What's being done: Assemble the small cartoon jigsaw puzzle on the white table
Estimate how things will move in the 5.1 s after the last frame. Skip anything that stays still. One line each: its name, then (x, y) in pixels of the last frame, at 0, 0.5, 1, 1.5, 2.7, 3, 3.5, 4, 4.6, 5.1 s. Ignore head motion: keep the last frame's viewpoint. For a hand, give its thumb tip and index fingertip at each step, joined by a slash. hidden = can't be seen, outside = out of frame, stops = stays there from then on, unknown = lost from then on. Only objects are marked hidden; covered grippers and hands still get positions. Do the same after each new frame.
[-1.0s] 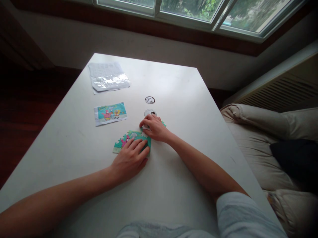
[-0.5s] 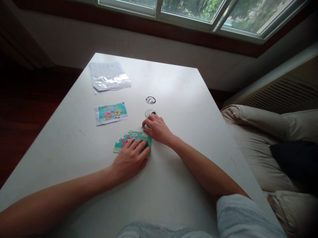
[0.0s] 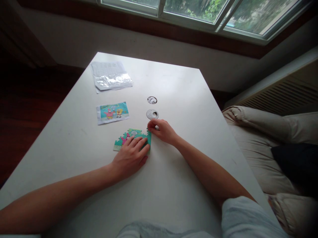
right hand: (150, 129)/(149, 130) (148, 131)/(144, 132) (147, 132)/(145, 131) (148, 130)/(148, 130) (165, 122)/(164, 121) (164, 122)/(164, 120) (170, 120)/(167, 120) (166, 127)/(168, 125) (160, 122)/(159, 120) (158, 122)/(157, 121)

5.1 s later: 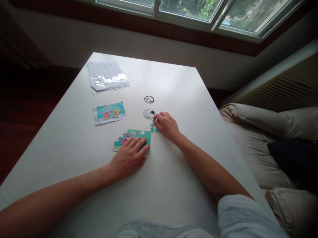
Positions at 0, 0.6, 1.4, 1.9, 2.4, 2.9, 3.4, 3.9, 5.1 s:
partly assembled cartoon jigsaw puzzle: (133, 140) (133, 140) (133, 140) (133, 140) (133, 140) (133, 140) (134, 141) (142, 139) (143, 139)
small turquoise jigsaw piece: (154, 122) (148, 127) (144, 132) (144, 132) hidden hidden hidden hidden hidden
left hand: (144, 156)/(149, 148) (144, 156)/(149, 148) (145, 156)/(149, 148) (145, 156)/(149, 149) (144, 156)/(149, 148) (144, 157)/(150, 149) (142, 153)/(142, 149) (146, 161)/(152, 151) (145, 161)/(150, 155)
right hand: (155, 121)/(155, 120) (150, 128)/(149, 128) (145, 132)/(145, 132) (144, 130)/(147, 130) (148, 126)/(147, 128) (150, 127)/(147, 128) (169, 114)/(165, 113) (163, 118)/(160, 118) (164, 125)/(162, 124)

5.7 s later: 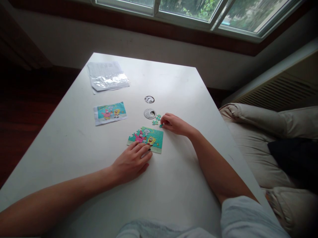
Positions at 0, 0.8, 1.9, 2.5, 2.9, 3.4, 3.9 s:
partly assembled cartoon jigsaw puzzle: (145, 139) (153, 151) (158, 155) (157, 154) (157, 155) (156, 153) (154, 153)
small turquoise jigsaw piece: (155, 122) (155, 124) (148, 135) (150, 137) (149, 137) (149, 136) hidden
right hand: (164, 126)/(162, 125) (158, 127)/(158, 125) (152, 134)/(151, 134) (153, 136)/(151, 137) (152, 136)/(151, 137) (149, 135)/(150, 135) (169, 113)/(169, 114)

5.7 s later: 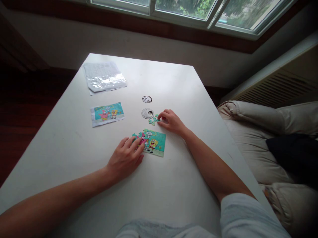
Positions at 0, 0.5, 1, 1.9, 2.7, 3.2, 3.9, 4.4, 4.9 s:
partly assembled cartoon jigsaw puzzle: (149, 142) (149, 142) (151, 145) (153, 147) stops
left hand: (141, 153)/(145, 145) (142, 155)/(146, 146) (143, 157)/(148, 150) (144, 159)/(150, 152) stops
right hand: (160, 122)/(159, 121) (161, 124)/(160, 122) (156, 125)/(153, 121) (153, 127)/(151, 125) (153, 128)/(154, 126) (155, 127)/(154, 124) (155, 126)/(154, 124) (150, 131)/(149, 130) (154, 132)/(151, 128)

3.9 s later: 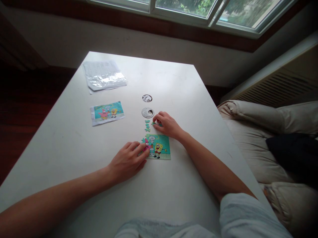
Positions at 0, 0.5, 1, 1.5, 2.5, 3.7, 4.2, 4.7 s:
small turquoise jigsaw piece: (148, 130) (148, 130) (150, 128) (152, 128) (144, 135) hidden hidden hidden
right hand: (155, 125)/(154, 123) (150, 130)/(149, 129) (154, 131)/(151, 127) (154, 131)/(153, 128) (146, 135)/(144, 135) (155, 120)/(151, 119) (154, 123)/(152, 124) (156, 125)/(151, 125)

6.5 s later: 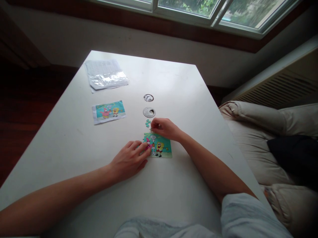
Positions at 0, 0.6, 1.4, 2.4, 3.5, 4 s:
small turquoise jigsaw piece: (151, 127) (142, 136) (143, 135) hidden hidden hidden
right hand: (154, 130)/(154, 130) (144, 134)/(142, 136) (143, 133)/(143, 133) (162, 124)/(158, 125) (152, 124)/(150, 122) (154, 125)/(152, 123)

